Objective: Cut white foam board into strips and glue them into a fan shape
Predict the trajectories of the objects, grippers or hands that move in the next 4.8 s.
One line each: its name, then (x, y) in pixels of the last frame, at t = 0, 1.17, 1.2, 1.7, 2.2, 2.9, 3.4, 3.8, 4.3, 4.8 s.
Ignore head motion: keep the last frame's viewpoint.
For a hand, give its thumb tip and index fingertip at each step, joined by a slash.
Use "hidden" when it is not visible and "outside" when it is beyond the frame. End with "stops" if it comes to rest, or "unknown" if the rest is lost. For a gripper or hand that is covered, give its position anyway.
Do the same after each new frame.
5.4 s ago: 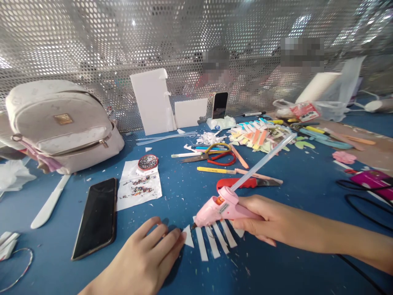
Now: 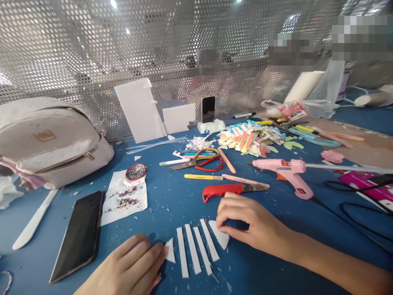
left hand: (159, 269)/(168, 250) (155, 268)/(168, 251) (155, 268)/(168, 251) (154, 266)/(168, 250) (153, 255)/(163, 237) (160, 267)/(167, 256) (161, 266)/(167, 253) (160, 265)/(167, 252) (161, 266)/(168, 250) (159, 262)/(167, 251)

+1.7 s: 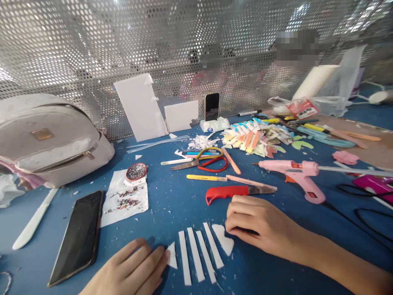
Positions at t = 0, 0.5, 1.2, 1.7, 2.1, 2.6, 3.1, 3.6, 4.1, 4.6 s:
left hand: (155, 274)/(170, 256) (154, 263)/(164, 243) (161, 275)/(168, 262) (162, 274)/(169, 259) (161, 273)/(168, 258) (162, 274)/(170, 256) (160, 271)/(169, 257) (157, 273)/(169, 258) (158, 277)/(168, 262) (158, 276)/(168, 261)
right hand: (228, 223)/(234, 235) (230, 223)/(234, 235) (229, 223)/(233, 234) (230, 224)/(234, 234) (229, 225)/(234, 235) (229, 225)/(234, 235) (228, 224)/(234, 235) (226, 241)/(219, 219) outside/(173, 231) outside/(171, 231)

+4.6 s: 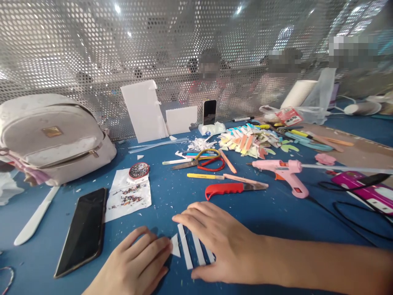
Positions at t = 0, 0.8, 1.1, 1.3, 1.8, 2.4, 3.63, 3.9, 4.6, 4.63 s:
white foam strip: (210, 255) (210, 255) (207, 245) (205, 241) (202, 238) stops
right hand: (193, 279)/(175, 221) (200, 265)/(181, 217) (212, 272)/(185, 214) (215, 271)/(187, 214) (221, 262)/(193, 208) (230, 248)/(201, 204) (210, 218)/(211, 217) (210, 217)/(213, 219) (212, 214)/(214, 220) (213, 214)/(214, 220)

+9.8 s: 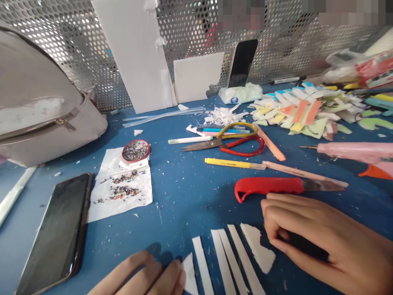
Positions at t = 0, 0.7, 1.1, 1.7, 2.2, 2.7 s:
white foam strip: (223, 264) (223, 264) (223, 264) (222, 275) stops
right hand: (271, 234)/(285, 248) (277, 237)/(290, 250) (297, 268)/(273, 241) outside/(201, 240) (245, 289)/(224, 238) (271, 237)/(277, 242)

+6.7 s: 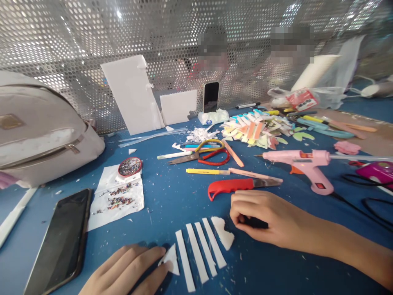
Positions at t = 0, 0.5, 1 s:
right hand: (240, 219)/(245, 229) (244, 222)/(247, 230) (246, 224)/(245, 231)

